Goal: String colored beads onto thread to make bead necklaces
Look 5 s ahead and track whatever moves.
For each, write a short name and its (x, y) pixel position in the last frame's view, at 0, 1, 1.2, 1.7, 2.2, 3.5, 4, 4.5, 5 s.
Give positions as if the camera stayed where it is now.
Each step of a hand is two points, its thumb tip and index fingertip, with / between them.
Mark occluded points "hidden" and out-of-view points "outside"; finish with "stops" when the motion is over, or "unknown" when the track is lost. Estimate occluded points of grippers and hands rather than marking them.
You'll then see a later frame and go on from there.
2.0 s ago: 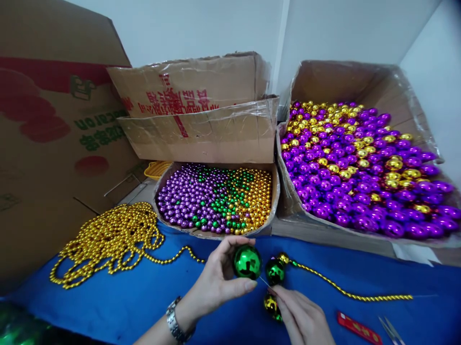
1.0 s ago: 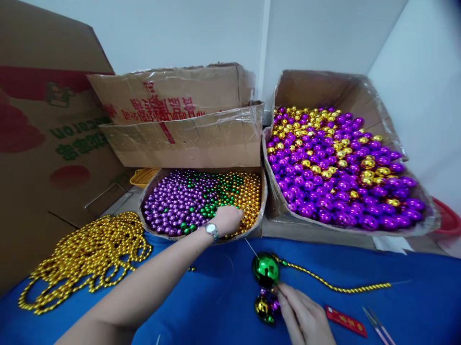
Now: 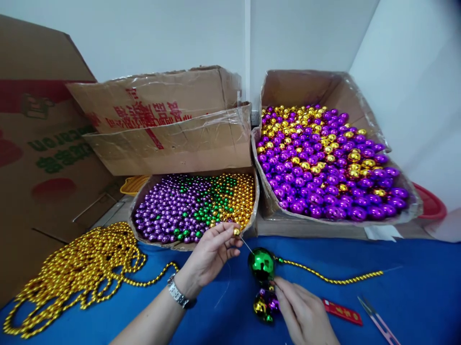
long beading needle: (251, 250) (267, 265) (209, 276) (237, 293) (245, 276) outside (386, 234) (352, 240) (286, 257)
large green bead: (261, 264) (262, 264) (221, 299) (242, 305) (252, 305) hidden (248, 289) stops
small gold bead: (236, 231) (257, 250) (224, 286) hidden hidden (265, 296) stops
partly strung multicolor bead necklace: (276, 261) (276, 261) (276, 261) (276, 261) (276, 261) (250, 261) (252, 256) stops
left hand: (235, 229)/(238, 228) (254, 249)/(260, 246) (225, 278)/(229, 280) (241, 298)/(244, 299) (235, 267)/(236, 258) (266, 321)/(269, 299) (293, 237)/(298, 231) (329, 202)/(330, 192) (266, 215)/(262, 205)
right hand: (282, 295)/(271, 283) (286, 290)/(279, 291) (245, 319)/(243, 324) (271, 312)/(259, 297) (258, 289)/(250, 298) outside (389, 276)/(364, 264) (367, 283)/(345, 267) (313, 301)/(297, 288)

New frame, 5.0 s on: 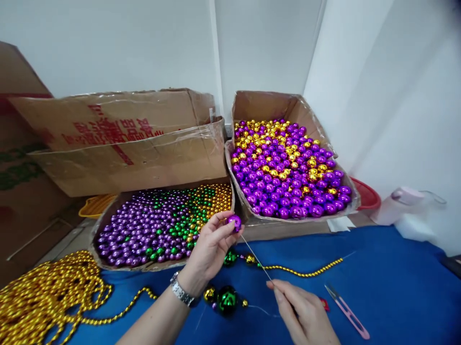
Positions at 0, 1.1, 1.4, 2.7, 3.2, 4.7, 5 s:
long beading needle: (257, 260) (245, 279) (241, 284) (237, 263) (234, 267) (232, 259) (233, 259)
large purple bead: (234, 224) (219, 255) (213, 260) (248, 281) (245, 282) (245, 278) (245, 278)
left hand: (235, 222)/(232, 214) (225, 258)/(219, 244) (220, 262)/(214, 250) (192, 243)/(194, 245) (196, 242)/(201, 241) (209, 254)/(217, 251) (210, 255)/(216, 251)
right hand: (279, 296)/(267, 287) (261, 303)/(252, 293) (256, 307)/(248, 300) (262, 305)/(254, 296) (260, 304)/(251, 302) (260, 298)/(250, 293) (260, 297)/(250, 294)

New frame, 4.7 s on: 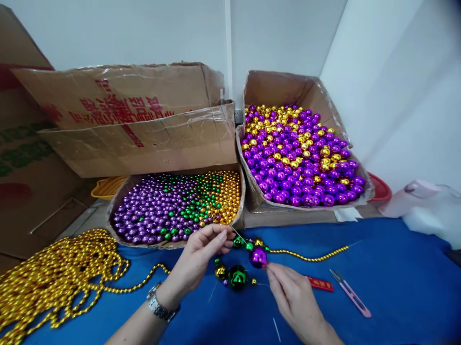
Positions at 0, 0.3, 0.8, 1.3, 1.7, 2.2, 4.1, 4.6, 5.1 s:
long beading needle: (245, 241) (245, 240) (253, 235) (258, 233) (256, 232) (256, 234) hidden hidden hidden
large purple bead: (258, 258) (258, 257) (263, 251) (268, 251) (266, 250) (266, 253) hidden hidden hidden
small green bead: (249, 246) (250, 247) (257, 240) (261, 239) (259, 237) (259, 240) hidden hidden hidden
medium gold bead: hidden hidden hidden hidden hidden hidden hidden (287, 145) (250, 204)
left hand: (226, 234)/(233, 232) (227, 235)/(232, 232) (232, 244)/(237, 241) (236, 288)/(247, 281) (240, 292)/(243, 288) (227, 247)/(231, 243) (292, 159)/(290, 157) (296, 152)/(293, 148) (255, 210)/(253, 196)
right hand: (273, 276)/(263, 271) (273, 275)/(263, 272) (272, 266)/(266, 272) (276, 266)/(269, 268) (274, 265)/(266, 267) (275, 269)/(267, 272) unknown

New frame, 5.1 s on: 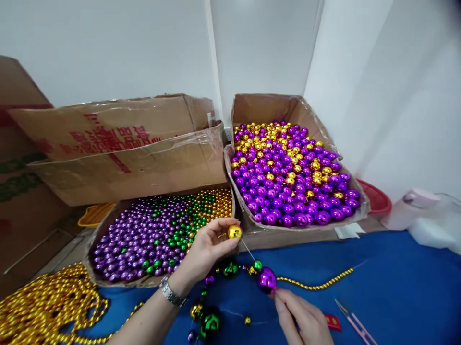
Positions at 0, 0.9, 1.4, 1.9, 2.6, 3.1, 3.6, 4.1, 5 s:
long beading needle: hidden (243, 270) (243, 274) (238, 281) (234, 282) (233, 286) (234, 287) (236, 291) (238, 294)
large purple bead: hidden (258, 292) (259, 299) (253, 302) (248, 302) (248, 304) (248, 305) (250, 308) (247, 311)
small green bead: hidden (249, 277) (250, 282) (243, 287) (238, 288) (238, 291) (238, 293) (240, 296) (240, 298)
medium gold bead: (234, 233) (224, 250) (211, 250) (214, 256) (219, 272) (217, 276) (217, 280) (217, 282) (223, 282)
left hand: (239, 240)/(238, 223) (227, 260)/(232, 242) (207, 242)/(212, 232) (212, 252)/(215, 243) (221, 276)/(222, 259) (222, 284)/(220, 264) (223, 291)/(219, 268) (221, 293)/(220, 267) (229, 294)/(225, 271)

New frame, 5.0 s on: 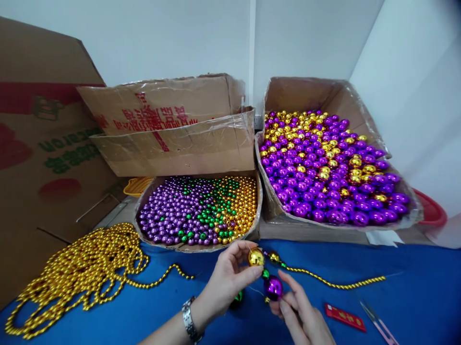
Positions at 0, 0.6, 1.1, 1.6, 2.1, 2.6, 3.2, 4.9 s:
long beading needle: (264, 271) (274, 260) (266, 262) (266, 265) (279, 284) (300, 278) (365, 247) (315, 237)
large green bead: (237, 299) (237, 299) (237, 299) (237, 299) (237, 299) (237, 299) (239, 303) (205, 303)
large purple bead: (273, 287) (282, 282) (275, 282) (275, 283) (285, 301) (278, 298) hidden (223, 326)
small green bead: (266, 275) (277, 267) (268, 268) (267, 269) hidden hidden hidden (239, 331)
medium gold bead: (256, 258) (268, 251) (258, 252) (258, 255) (280, 290) (293, 306) (285, 315) (253, 335)
small purple bead: hidden hidden (241, 222) (243, 232) (274, 280) (301, 285) (343, 293) (267, 330)
left hand: (263, 269)/(257, 249) (237, 223)/(239, 226) (244, 220)/(247, 217) (247, 232)/(251, 228) (278, 275)/(278, 278) (299, 256)/(298, 254) (297, 334)/(295, 308) unknown
right hand: (284, 299)/(279, 275) (296, 295)/(289, 270) (293, 297)/(284, 271) (291, 300)/(282, 273) (301, 313)/(287, 281) (305, 297)/(294, 298) (355, 289)/(345, 283) (316, 271)/(307, 269)

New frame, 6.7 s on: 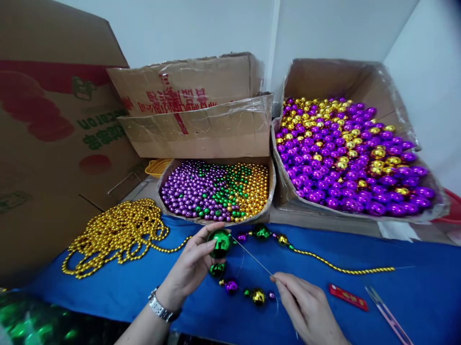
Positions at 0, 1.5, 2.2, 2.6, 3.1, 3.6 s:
long beading needle: (254, 259) (258, 265) (262, 236) (269, 236) stops
large green bead: (220, 243) (239, 241) (274, 253) (279, 252) stops
small gold bead: hidden hidden hidden hidden (252, 204) (257, 216)
left hand: (218, 241)/(224, 223) (242, 245)/(235, 226) (240, 202)/(242, 198) (246, 200)/(243, 201) (252, 201)/(256, 199) (258, 215)/(260, 211)
right hand: (283, 288)/(271, 282) (276, 286)/(265, 283) (288, 277)/(280, 272) (293, 276)/(284, 272) (293, 273)/(285, 272) (295, 276)/(286, 269)

